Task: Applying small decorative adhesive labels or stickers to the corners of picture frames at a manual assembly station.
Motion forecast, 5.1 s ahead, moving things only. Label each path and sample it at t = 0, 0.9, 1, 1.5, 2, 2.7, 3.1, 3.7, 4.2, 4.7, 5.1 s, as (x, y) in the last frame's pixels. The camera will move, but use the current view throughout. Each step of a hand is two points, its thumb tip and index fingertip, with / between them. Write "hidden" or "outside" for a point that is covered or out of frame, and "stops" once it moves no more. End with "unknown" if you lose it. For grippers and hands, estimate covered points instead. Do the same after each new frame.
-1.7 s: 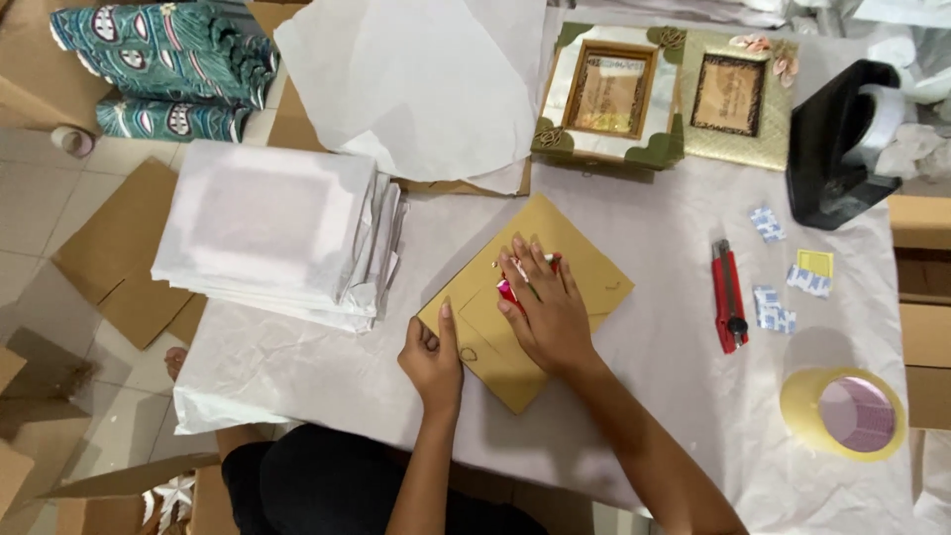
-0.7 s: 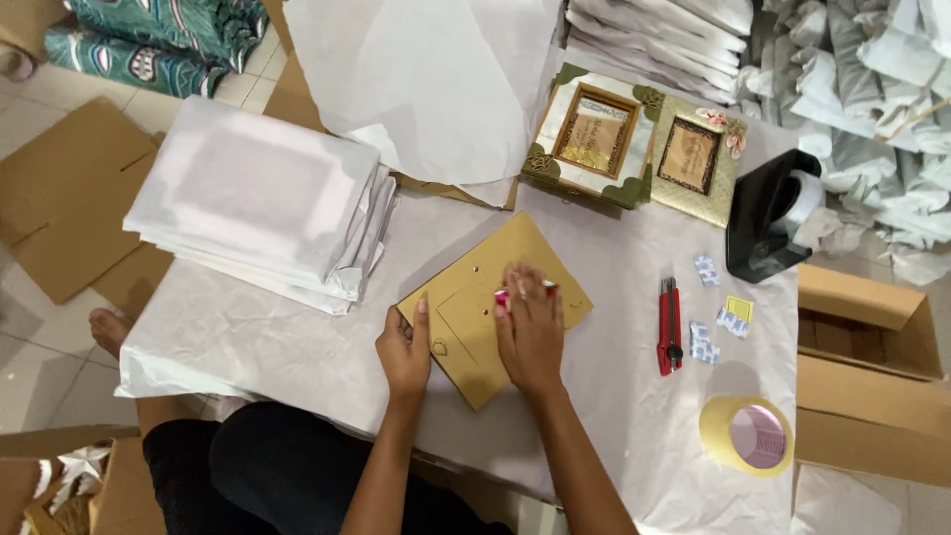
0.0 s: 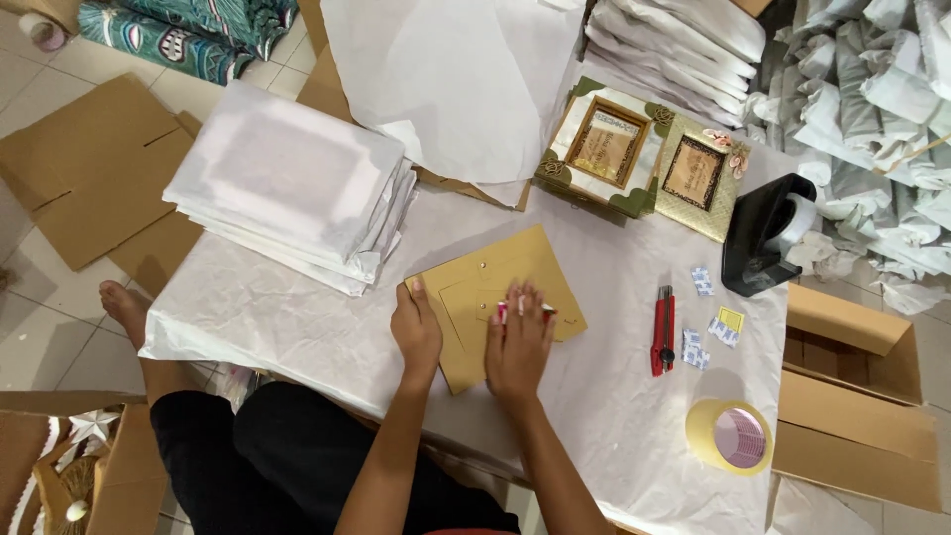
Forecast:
white picture frame with green corners and tan back: (496, 306) (497, 333) stops
small red multicolored cloth: (516, 309) (545, 320) (542, 320) (520, 306) (549, 301) (533, 298) (551, 294) (510, 295) (539, 289) (542, 287) (502, 288)
left hand: (413, 284)/(423, 298) (424, 284)/(432, 302) (429, 284)/(434, 298) (430, 280)/(432, 290) (455, 286)/(430, 291) stops
right hand: (496, 314)/(514, 284) (527, 325)/(549, 296) (521, 326)/(544, 296) (502, 313)/(518, 280) (531, 305)/(553, 279) (515, 303)/(533, 272) (534, 297)/(557, 271) (483, 303)/(500, 268) (521, 292)/(538, 263) (519, 287)/(538, 260) (474, 294)/(490, 261)

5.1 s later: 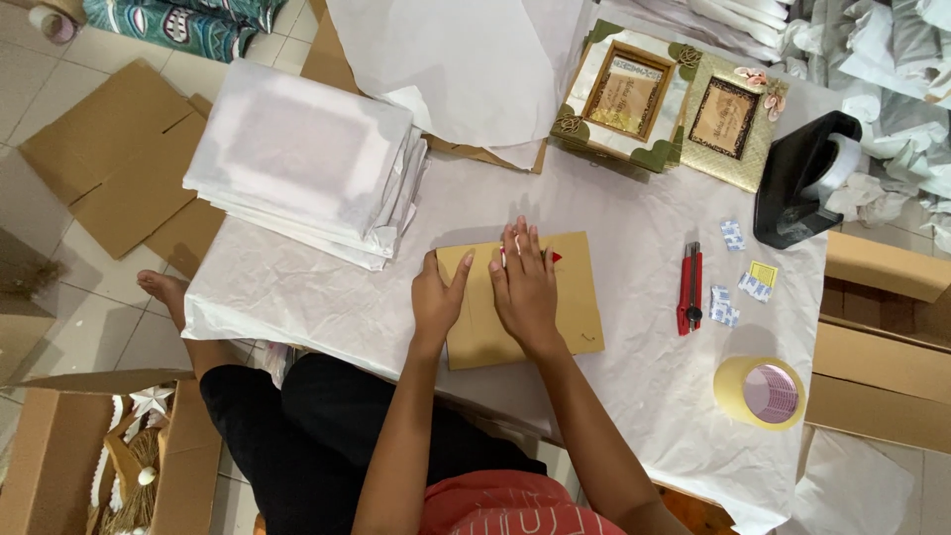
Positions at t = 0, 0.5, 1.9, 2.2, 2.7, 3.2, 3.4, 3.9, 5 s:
small red multicolored cloth: (520, 254) (538, 254) (453, 262) (462, 263) (468, 260) (437, 274) (442, 271) (497, 263) (463, 328)
left hand: (470, 254)/(450, 259) (469, 254)/(450, 258) (419, 261)/(431, 239) (419, 261)/(437, 240) (415, 266)/(433, 240) (412, 269)/(433, 245) (412, 272)/(430, 242) (425, 268)/(436, 247) (445, 260)/(452, 250)
right hand: (492, 262)/(507, 227) (516, 258)/(536, 227) (451, 273)/(451, 259) (465, 268)/(461, 258) (473, 271)/(468, 257) (439, 283)/(433, 270) (446, 278)/(440, 268) (500, 269)/(500, 258) (467, 343)/(464, 335)

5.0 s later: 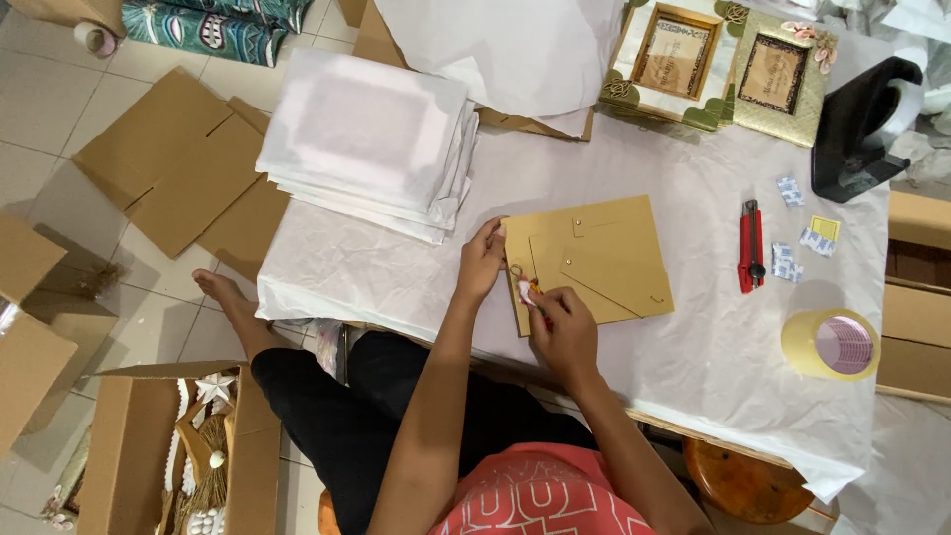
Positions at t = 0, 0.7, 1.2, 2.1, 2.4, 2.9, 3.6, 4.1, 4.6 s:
small red multicolored cloth: (528, 291) (525, 265) (517, 219) (514, 269) (511, 250) (513, 218) (527, 268) (523, 299) (513, 285)
right hand: (533, 306)/(529, 298) (533, 277)/(529, 269) (525, 231)/(518, 220) (527, 273)/(513, 273) (528, 257)/(512, 251) (526, 225)/(513, 221) (535, 281)/(529, 277) (538, 312)/(527, 303) (528, 296)/(519, 290)

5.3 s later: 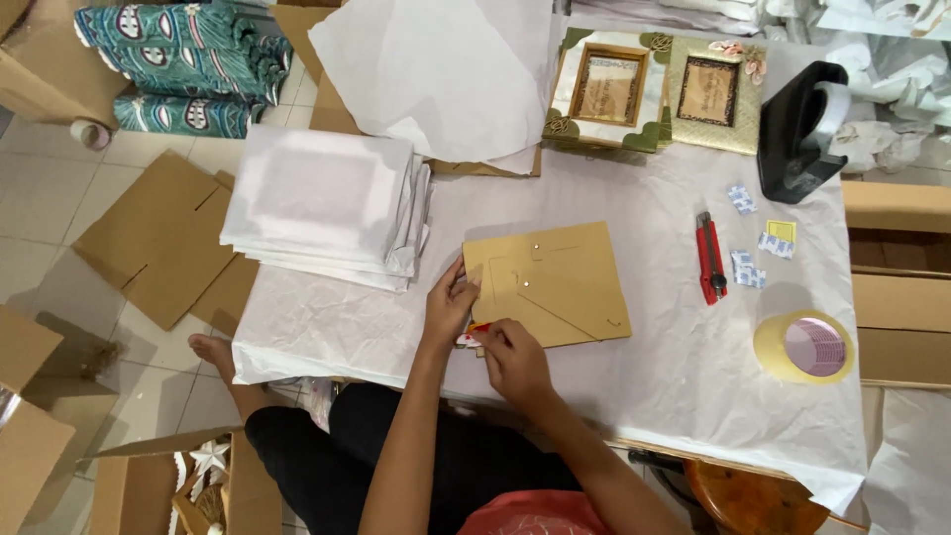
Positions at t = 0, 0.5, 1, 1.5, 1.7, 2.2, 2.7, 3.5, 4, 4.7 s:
small red multicolored cloth: (473, 336) (502, 343) (485, 333) (518, 272) (500, 289) (485, 339) (475, 324) (473, 313) (477, 330) (481, 318)
left hand: (480, 282)/(462, 254) (482, 282)/(463, 255) (481, 282)/(460, 256) (481, 280)/(462, 256) (479, 282)/(460, 256) (476, 282)/(459, 256) (473, 282)/(458, 257) (474, 283)/(460, 256) (472, 281)/(459, 256) (460, 268)/(466, 258)
right hand: (488, 342)/(475, 337) (518, 348)/(505, 344) (500, 339)/(485, 335) (534, 281)/(522, 267) (518, 300)/(503, 288) (500, 344)/(483, 337) (491, 334)/(472, 324) (477, 309)/(474, 306) (478, 328)/(475, 326) (480, 316)/(480, 313)

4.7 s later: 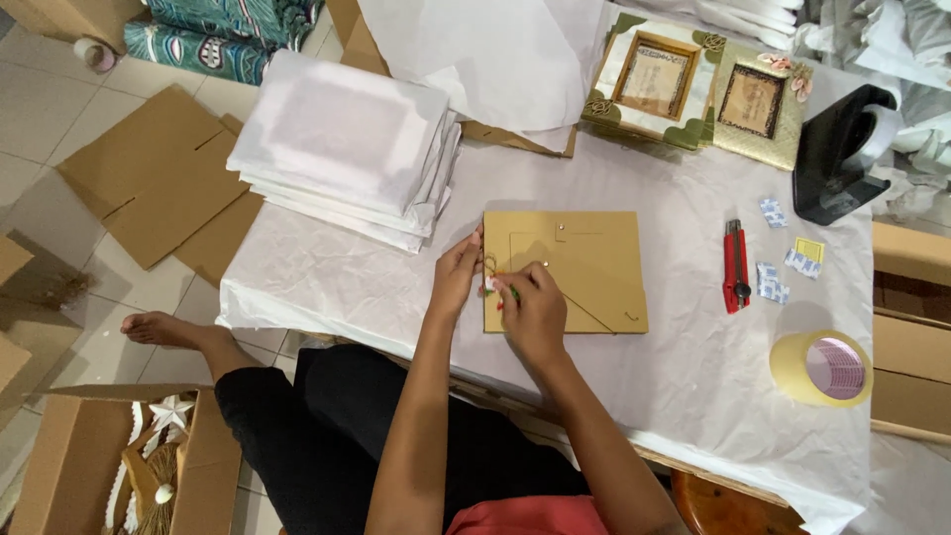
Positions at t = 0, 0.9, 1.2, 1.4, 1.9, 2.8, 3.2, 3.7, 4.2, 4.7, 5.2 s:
small red multicolored cloth: (498, 288) (493, 230) (502, 252) (504, 267) (500, 310) (499, 226) (503, 289) (544, 321) (536, 328) (486, 329) (526, 329)
right hand: (497, 286)/(497, 282) (496, 228)/(497, 227) (502, 270)/(496, 265) (504, 286)/(498, 281) (499, 323)/(494, 320) (506, 230)/(502, 223) (506, 296)/(504, 291) (547, 330)/(547, 324) (539, 334)/(536, 328) (493, 339)/(480, 334) (530, 340)/(523, 336)

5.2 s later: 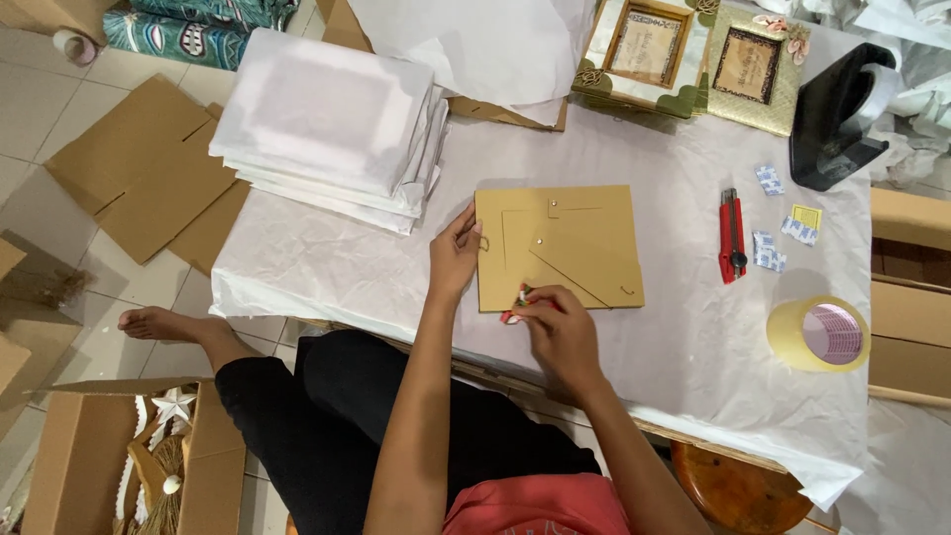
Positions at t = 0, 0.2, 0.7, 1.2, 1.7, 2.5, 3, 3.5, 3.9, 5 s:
white picture frame with green corners and tan back: (557, 248) (557, 248) (558, 247) (564, 254) (584, 221) (854, 46) (757, 63) (770, 57) (798, 34) (798, 34)
small red multicolored cloth: (519, 305) (545, 305) (607, 303) (647, 217) (656, 211) (652, 213) (658, 202) (667, 198) (662, 185) (660, 189)
left hand: (479, 223)/(473, 201) (479, 224)/(472, 201) (480, 220)/(475, 200) (528, 237)/(478, 204) (532, 207)/(514, 184) (845, 93)/(912, 100) (746, 132)/(804, 113) (749, 142)/(796, 109) (650, 63)/(641, 75) (655, 87)/(636, 85)
right hand: (523, 316)/(516, 312) (552, 314)/(545, 310) (608, 306)/(601, 301) (657, 214)/(651, 207) (665, 206)/(659, 201) (661, 187)/(654, 181) (662, 188)/(659, 189) (672, 186)/(671, 189) (671, 181)/(663, 178) (669, 186)/(662, 179)

